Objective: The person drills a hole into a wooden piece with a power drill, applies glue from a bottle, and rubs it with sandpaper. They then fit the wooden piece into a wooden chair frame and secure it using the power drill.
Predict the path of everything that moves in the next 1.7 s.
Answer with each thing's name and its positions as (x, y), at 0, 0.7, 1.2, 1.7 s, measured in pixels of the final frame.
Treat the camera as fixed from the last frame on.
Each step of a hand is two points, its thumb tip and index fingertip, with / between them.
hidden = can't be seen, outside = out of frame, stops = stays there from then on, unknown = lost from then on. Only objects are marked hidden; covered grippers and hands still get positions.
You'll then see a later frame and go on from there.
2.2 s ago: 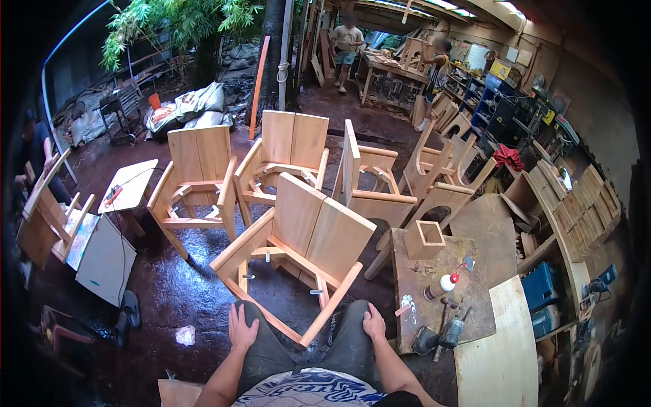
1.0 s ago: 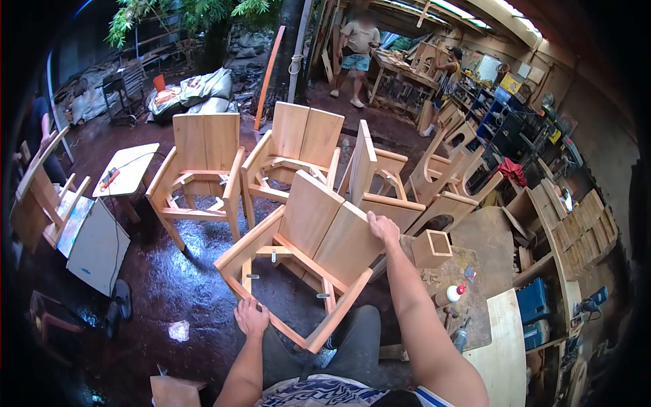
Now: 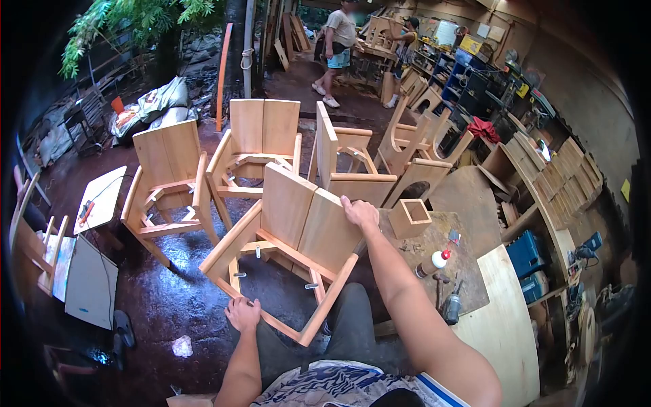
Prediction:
left hand: (256, 302)/(249, 303) (256, 303)/(252, 301) (255, 306)/(247, 303) (248, 338)/(228, 331)
right hand: (345, 198)/(353, 210) (350, 198)/(368, 179) (342, 203)/(351, 204) (346, 216)/(358, 210)

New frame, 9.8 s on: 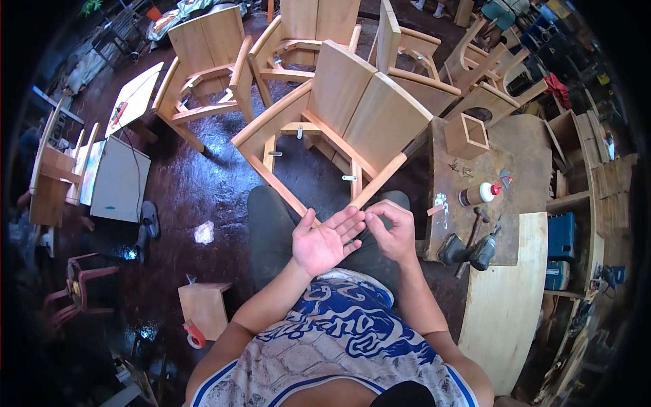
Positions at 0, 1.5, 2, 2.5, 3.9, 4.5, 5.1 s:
left hand: (307, 208)/(352, 207) (317, 239)/(360, 222) (320, 242)/(360, 224) (322, 240)/(362, 221) (328, 233)/(365, 216) (308, 220)/(359, 211) (355, 251)/(352, 222)
right hand: (369, 215)/(368, 214) (332, 248)/(336, 241) (338, 244)/(342, 239) (338, 245)/(341, 239) (359, 235)/(363, 240) (376, 214)/(375, 209) (362, 224)/(362, 218)

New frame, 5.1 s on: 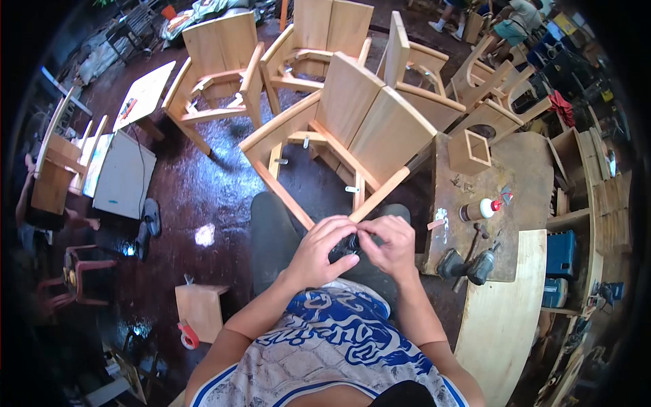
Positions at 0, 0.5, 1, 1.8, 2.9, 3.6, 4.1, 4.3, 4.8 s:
claw hammer: (470, 252) (470, 252) (470, 252) (470, 252) (470, 252) (493, 249) (487, 267) (496, 267) (494, 270)
left hand: (356, 259)/(353, 230) (349, 262)/(349, 239) (355, 277)/(357, 259) (402, 239)/(397, 234) (418, 254)/(419, 247) (339, 280)/(338, 272) (326, 267)/(323, 265) stops
right hand: (363, 233)/(363, 227) (367, 210)/(369, 208) (461, 16)/(460, 13) (456, 236)/(448, 237) (510, 254)/(508, 252) (477, 268)/(474, 266) (468, 281)/(463, 283) (476, 279)/(472, 280) (481, 276)/(479, 277)

